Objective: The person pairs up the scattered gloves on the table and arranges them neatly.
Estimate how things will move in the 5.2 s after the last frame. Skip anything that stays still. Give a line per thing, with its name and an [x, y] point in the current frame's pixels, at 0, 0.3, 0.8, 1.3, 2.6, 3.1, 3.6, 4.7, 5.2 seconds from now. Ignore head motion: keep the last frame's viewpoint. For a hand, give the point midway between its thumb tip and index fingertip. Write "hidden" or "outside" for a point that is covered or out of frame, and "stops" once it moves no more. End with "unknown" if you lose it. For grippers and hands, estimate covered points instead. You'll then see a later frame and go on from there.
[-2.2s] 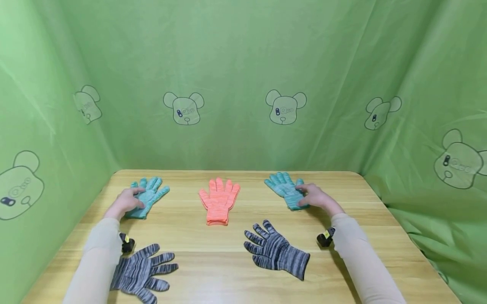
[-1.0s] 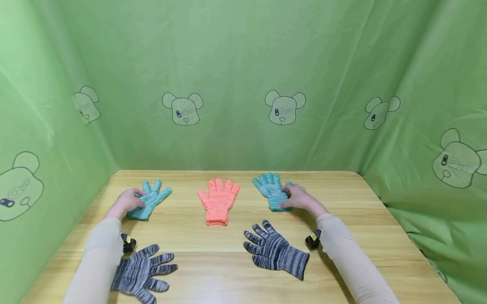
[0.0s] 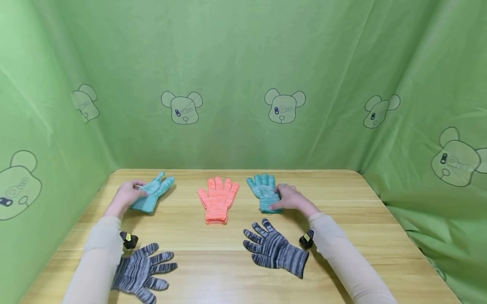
teal knit glove: [152, 193] [152, 189] [156, 185] [163, 180] [181, 175] [191, 175] [199, 172] [213, 169] [219, 169]
left hand: [161, 190] [161, 186] [166, 181] [172, 175] [190, 171] [199, 171] [208, 168] [221, 164] [228, 164]

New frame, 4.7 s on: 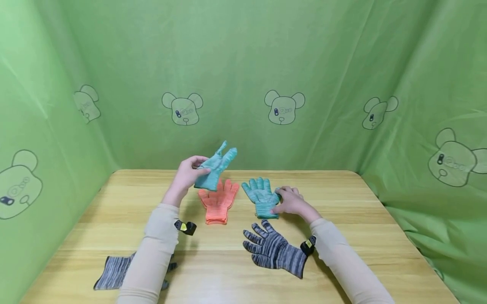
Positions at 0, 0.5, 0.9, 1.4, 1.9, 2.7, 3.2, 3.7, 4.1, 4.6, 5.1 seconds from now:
teal knit glove: [213, 169] [220, 169] [225, 169] [229, 171] [236, 174] [246, 176] [249, 179] [252, 179] [256, 180] [258, 181] [261, 183]
left hand: [222, 164] [228, 164] [233, 165] [238, 167] [244, 170] [253, 172] [255, 174] [258, 175] [261, 177] [264, 179] [266, 182]

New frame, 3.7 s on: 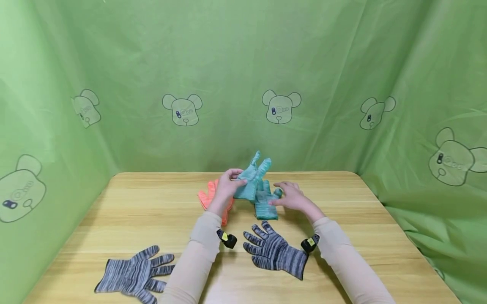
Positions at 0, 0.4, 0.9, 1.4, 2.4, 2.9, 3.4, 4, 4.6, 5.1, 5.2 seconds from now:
teal knit glove: [251, 179] [255, 181] [257, 181] [260, 183] [263, 189] [264, 191] [267, 192] stops
left hand: [257, 175] [260, 178] [263, 179] [265, 182] [268, 184] [267, 184] [267, 184] [266, 183] [267, 184] [267, 180] [267, 179]
right hand: [283, 192] [282, 189] [279, 185] [281, 183] [284, 183] [285, 184] [288, 185] stops

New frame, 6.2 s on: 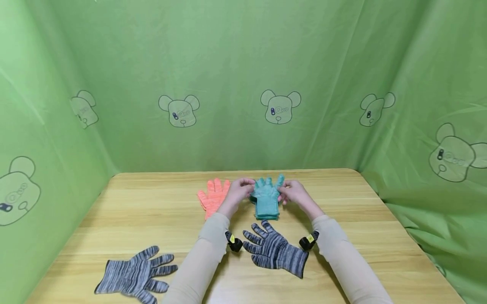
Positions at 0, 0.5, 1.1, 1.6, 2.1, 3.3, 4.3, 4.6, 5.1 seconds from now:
left hand: [266, 183] [264, 184] [262, 190] [266, 191] [263, 192] [269, 196] [263, 193] [261, 189] [260, 186]
right hand: [290, 190] [291, 193] [291, 193] [291, 195] [289, 196] [287, 203] [287, 202] [288, 192] [282, 176]

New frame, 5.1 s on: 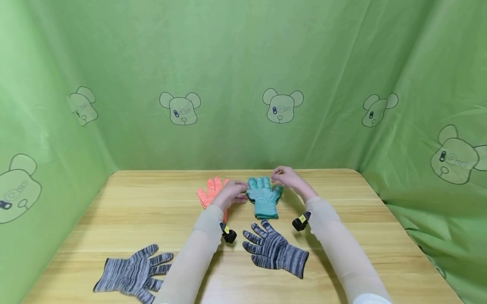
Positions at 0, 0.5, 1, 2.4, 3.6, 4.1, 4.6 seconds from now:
right hand: [283, 176] [275, 174] [274, 176] [282, 180] [286, 197] stops

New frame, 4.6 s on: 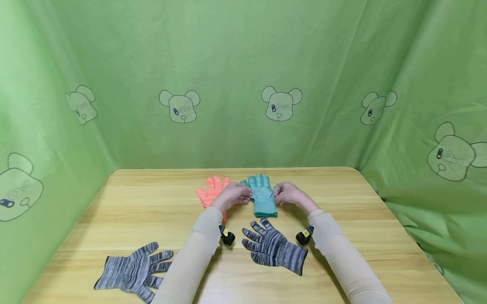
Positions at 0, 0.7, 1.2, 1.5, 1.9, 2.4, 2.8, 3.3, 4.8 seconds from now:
left hand: [262, 189] [260, 187] [257, 186] [256, 186] [249, 186] [234, 187] [218, 191] [198, 200] [161, 243]
right hand: [287, 198] [290, 196] [293, 194] [293, 195] [293, 198] [290, 204] [287, 208] [283, 217] [286, 235]

